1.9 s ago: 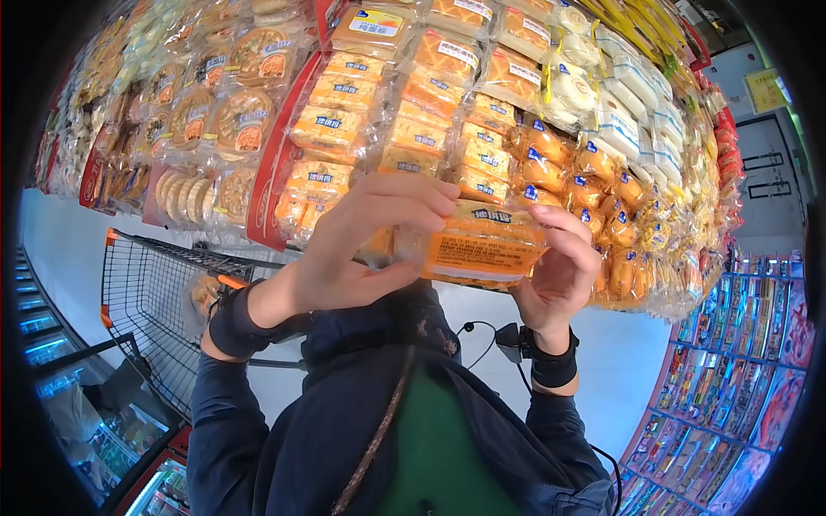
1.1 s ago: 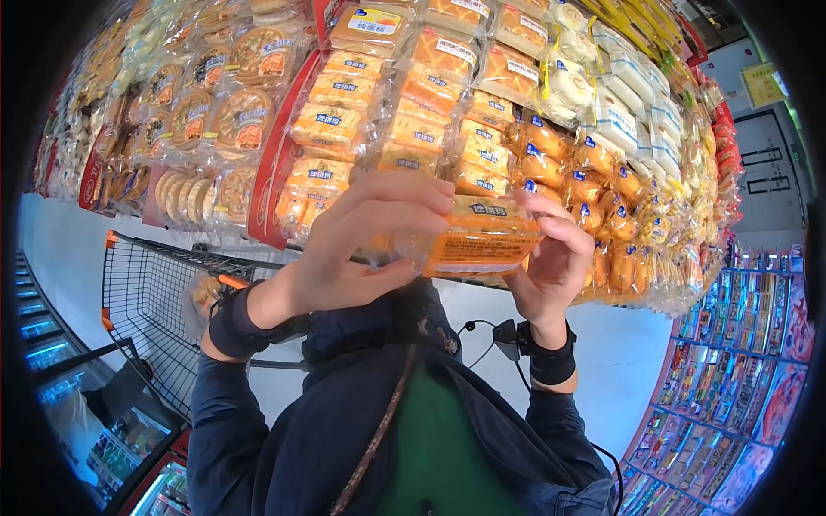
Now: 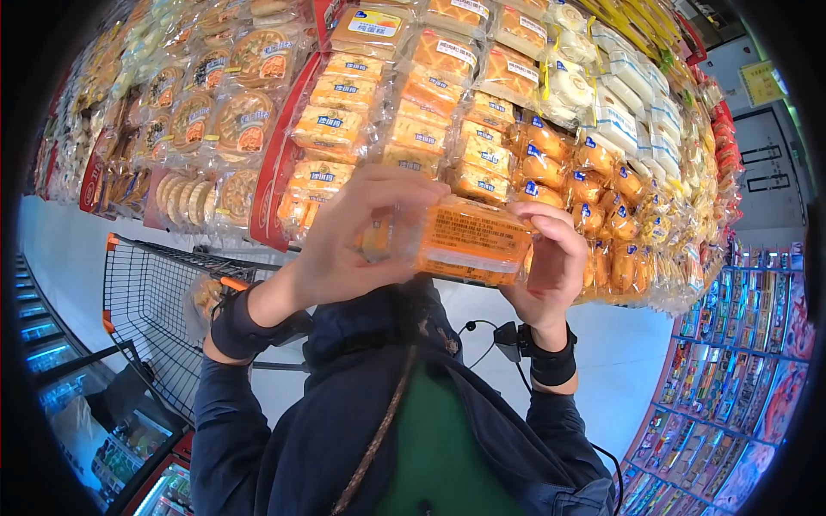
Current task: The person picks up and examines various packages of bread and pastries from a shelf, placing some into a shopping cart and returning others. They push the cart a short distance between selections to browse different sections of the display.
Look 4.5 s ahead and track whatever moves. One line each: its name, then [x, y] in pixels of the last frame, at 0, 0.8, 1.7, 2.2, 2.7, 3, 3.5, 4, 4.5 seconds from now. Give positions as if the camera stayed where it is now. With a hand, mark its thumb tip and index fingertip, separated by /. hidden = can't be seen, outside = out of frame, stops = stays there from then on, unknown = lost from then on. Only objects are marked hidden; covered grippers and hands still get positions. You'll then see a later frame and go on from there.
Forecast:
orange-wrapped sachima pastry pack: [470, 241] [474, 244] [470, 247] [470, 249] [471, 252] [466, 256] [461, 256] [448, 232] [528, 159]
left hand: [413, 255]/[430, 194] [422, 258]/[436, 215] [415, 265]/[432, 231] [413, 268]/[433, 234] [413, 270]/[434, 228] [408, 276]/[427, 212] [412, 274]/[431, 216] [421, 240]/[419, 189] [404, 253]/[416, 202]
right hand: [490, 262]/[531, 220] [493, 265]/[533, 227] [494, 262]/[529, 236] [491, 263]/[529, 240] [488, 268]/[529, 240] [484, 275]/[524, 233] [481, 286]/[497, 226] [462, 267]/[482, 213] [531, 188]/[554, 147]

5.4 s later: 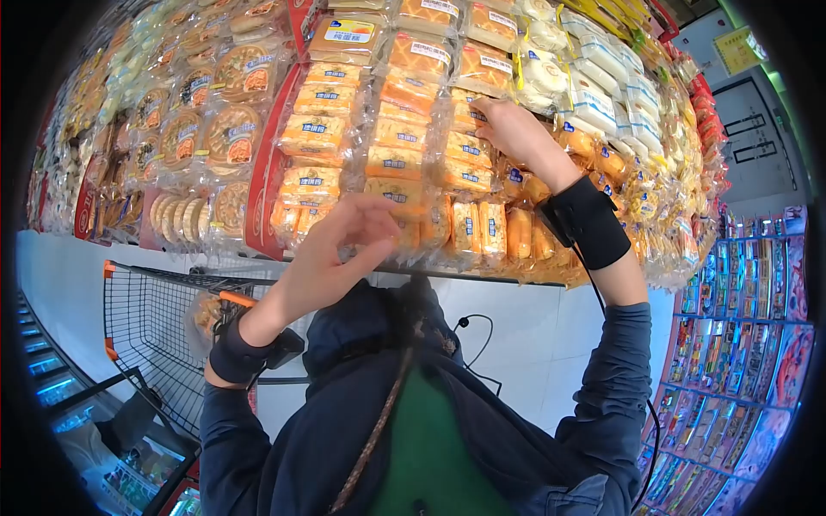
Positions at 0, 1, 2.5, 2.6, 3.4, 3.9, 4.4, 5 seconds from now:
orange-wrapped sachima pastry pack: [470, 119] [507, 114] stops
sachima pastry pack with blue label: [408, 94] [408, 94] [408, 94] [408, 94] [528, 191] [503, 204] [448, 109] hidden
left hand: [385, 246]/[390, 204] [393, 215]/[405, 173] [454, 76]/[470, 51] [415, 87]/[431, 59] [531, 189]/[576, 173] [516, 214]/[542, 168] [485, 121]/[502, 101] [464, 131]/[484, 99]
right hand: [483, 133]/[479, 109] [555, 227]/[557, 206] [592, 212]/[592, 199] [588, 208]/[588, 196] [566, 223]/[569, 164] [551, 224]/[555, 174] [569, 206]/[573, 166] [577, 205]/[575, 171]

